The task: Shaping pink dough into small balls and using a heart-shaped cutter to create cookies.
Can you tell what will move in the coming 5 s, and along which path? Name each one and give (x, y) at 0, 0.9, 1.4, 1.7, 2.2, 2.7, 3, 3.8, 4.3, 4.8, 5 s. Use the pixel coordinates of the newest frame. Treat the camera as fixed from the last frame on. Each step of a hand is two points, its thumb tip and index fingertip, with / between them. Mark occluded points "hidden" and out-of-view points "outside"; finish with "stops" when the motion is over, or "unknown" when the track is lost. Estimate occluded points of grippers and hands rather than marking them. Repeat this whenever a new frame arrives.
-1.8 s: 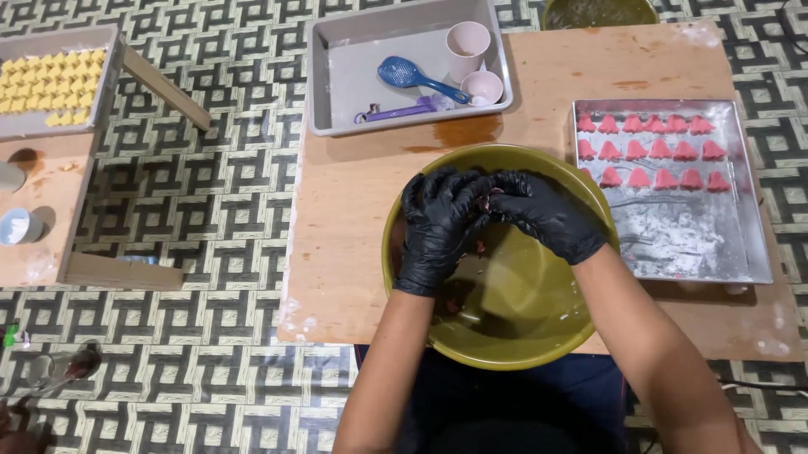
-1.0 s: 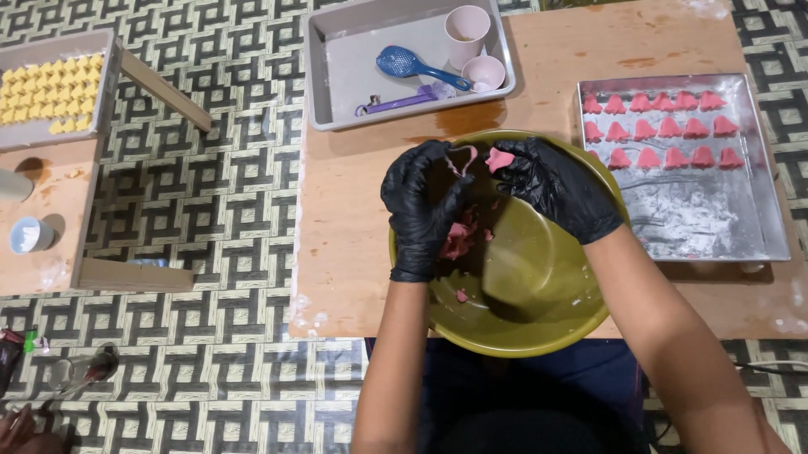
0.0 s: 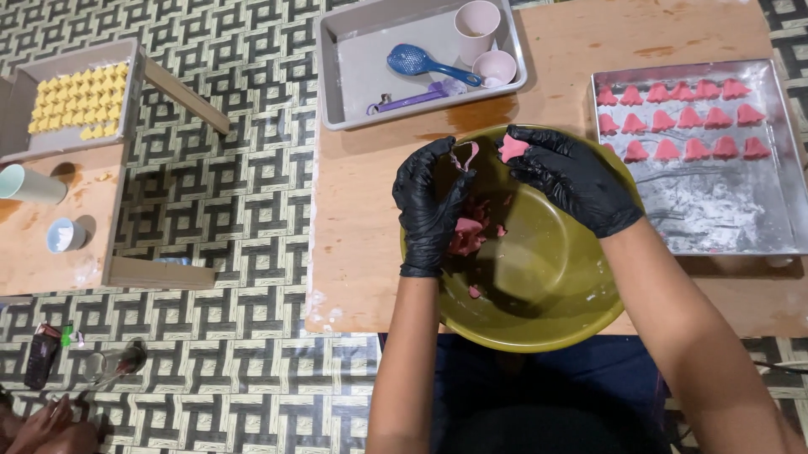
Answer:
small metal cookie cutter: (465, 156) (486, 173) (488, 178) (491, 176) (473, 165) (500, 180) (503, 184) (514, 270) stops
olive green plastic basin: (521, 238) (521, 238) (521, 238) (521, 238) (521, 238) (521, 238) (521, 238) (521, 238) (545, 232) stops
large lump of pink dough: (467, 235) (467, 235) (467, 235) (467, 235) (467, 235) (467, 235) (467, 235) (467, 235) (456, 240) (463, 258) (462, 232)
left hand: (475, 171)/(451, 145) (492, 189)/(479, 160) (493, 189)/(484, 161) (494, 188)/(484, 161) (476, 175)/(457, 150) (505, 191)/(502, 160) (509, 195)/(503, 166) (434, 156)/(426, 142) (439, 180)/(441, 159) (439, 192)/(438, 157) (436, 193)/(434, 157)
right hand: (541, 153)/(525, 137) (504, 176)/(488, 164) (498, 181)/(509, 178) (500, 182)/(509, 171) (492, 190)/(493, 172) (503, 178)/(506, 162) (497, 183)/(497, 168) (524, 222)/(518, 220) (473, 240)/(459, 228) (461, 276)/(453, 239) (460, 227)/(447, 221)

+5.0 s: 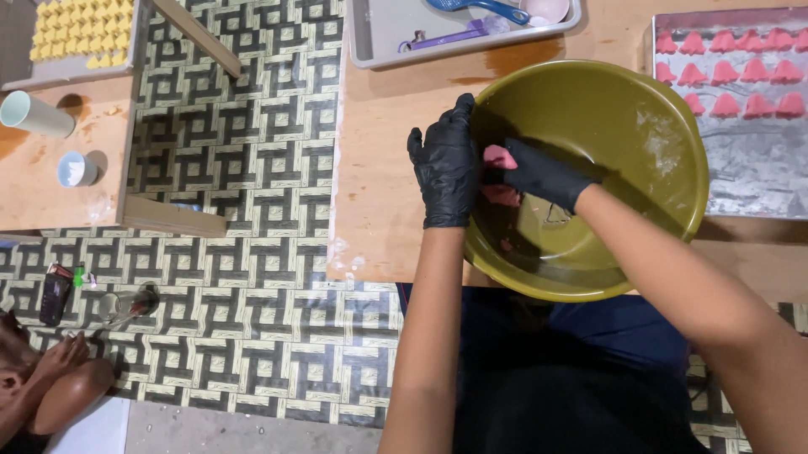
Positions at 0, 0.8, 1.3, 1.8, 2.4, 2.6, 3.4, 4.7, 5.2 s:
large lump of pink dough: (500, 175) (494, 240) (498, 197) (493, 230) (507, 180) (500, 185) (502, 183) (504, 210) (505, 249)
right hand: (490, 175)/(476, 169) (497, 250)/(474, 227) (502, 166)/(507, 166) (499, 251)/(496, 235) (527, 144)/(529, 136) (499, 186)/(496, 166) (512, 195)/(508, 170) (514, 172)/(514, 169) (499, 245)/(493, 221)

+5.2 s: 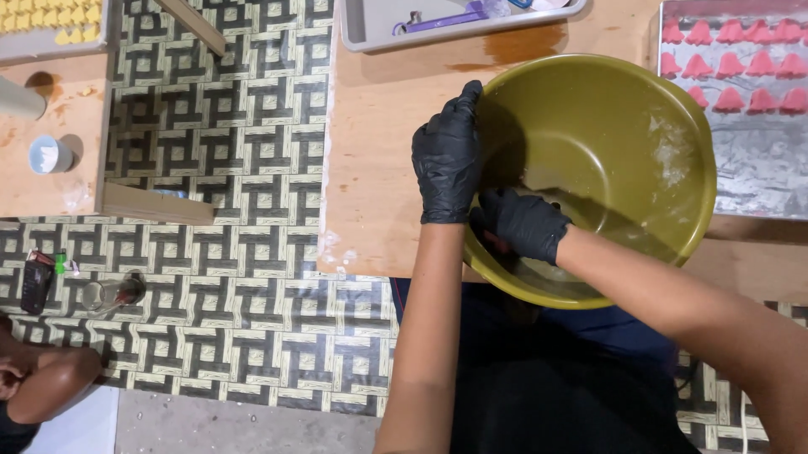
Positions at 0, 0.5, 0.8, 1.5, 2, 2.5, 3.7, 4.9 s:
large lump of pink dough: (496, 236) (503, 168) (493, 190) (509, 157) (494, 166) (508, 173) stops
left hand: (463, 120)/(471, 81) (463, 126)/(469, 89) (461, 128)/(470, 90) (467, 125)/(469, 89) (467, 126)/(474, 83) (462, 128)/(470, 85) (460, 138)/(467, 97) (468, 136)/(475, 103)
right hand: (490, 232)/(484, 207) (530, 139)/(536, 123) (503, 200)/(493, 189) (515, 150)/(511, 139) (507, 154)/(519, 141) (502, 170)/(517, 157) (538, 151)/(534, 141) (524, 172)/(528, 157)

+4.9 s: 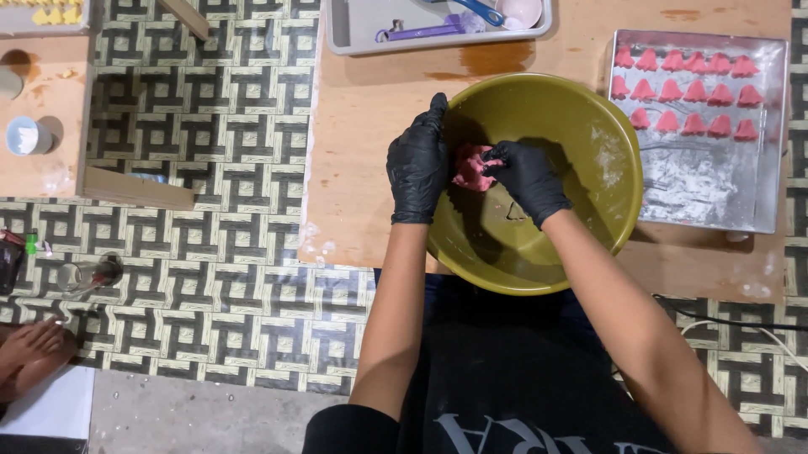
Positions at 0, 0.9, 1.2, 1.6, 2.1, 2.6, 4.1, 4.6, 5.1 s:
small ball of pink dough: hidden (520, 152) (523, 159) (530, 163) (508, 162) (536, 150) (517, 148) (529, 146) (543, 143)
right hand: (487, 171)/(491, 158) (526, 134)/(524, 136) (526, 134)/(521, 138) (529, 126)/(522, 155) (509, 148)/(503, 138) (551, 121)/(527, 119) (524, 139)/(514, 125) (560, 111)/(545, 150) (550, 115)/(524, 118)

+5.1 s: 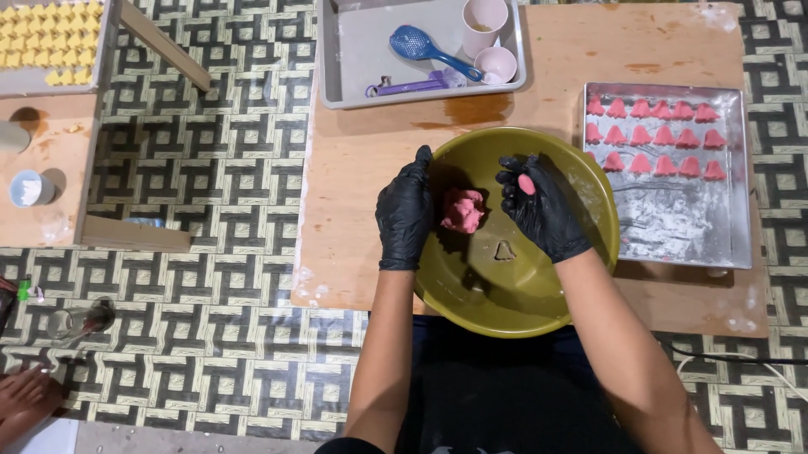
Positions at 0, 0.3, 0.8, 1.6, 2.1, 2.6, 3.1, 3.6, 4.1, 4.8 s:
olive green plastic basin: (515, 232) (515, 232) (514, 231) (514, 230) (511, 230) (512, 229) (508, 221) (512, 219) stops
small ball of pink dough: (526, 184) (524, 182) (521, 180) (530, 178) (521, 174) (549, 174) (536, 152) (543, 157) stops
left hand: (422, 182)/(425, 151) (422, 181)/(426, 151) (422, 179)/(426, 150) (422, 177)/(425, 147) (419, 179)/(422, 145) (417, 175)/(421, 139) (414, 169)/(416, 134) (413, 167)/(417, 131) stops
right hand: (532, 159)/(508, 161) (546, 152)/(535, 195) (537, 153)/(512, 158) (534, 152)/(519, 156) (527, 157)/(511, 160) (561, 136)/(542, 167) (535, 140)/(521, 131) (550, 135)/(536, 137) (555, 130)/(539, 142) (557, 127)/(537, 149)

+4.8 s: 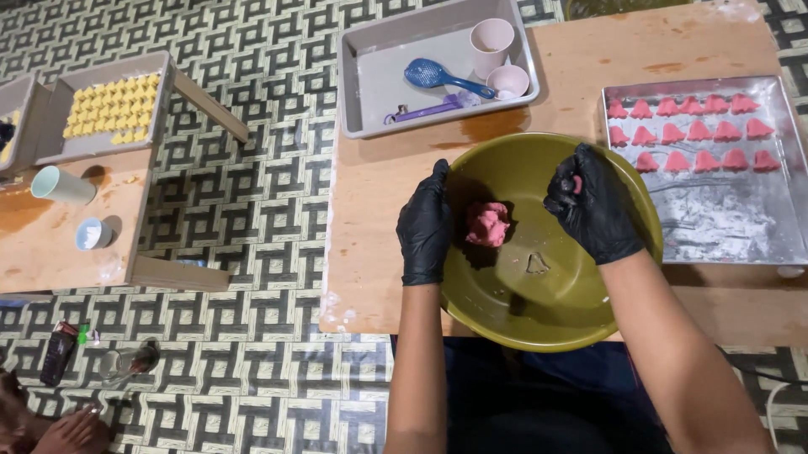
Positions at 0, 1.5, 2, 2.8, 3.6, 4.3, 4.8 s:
small ball of pink dough: (577, 184) (497, 209) (498, 209) (498, 204) (508, 179) (525, 188) (531, 212)
left hand: (439, 202)/(443, 163) (444, 207)/(446, 169) stops
right hand: (584, 150)/(565, 173) (491, 222)/(496, 213) (496, 228)/(497, 204) (492, 213)/(498, 200) (510, 201)/(509, 188) (523, 207)/(507, 175) (522, 163)/(525, 202)

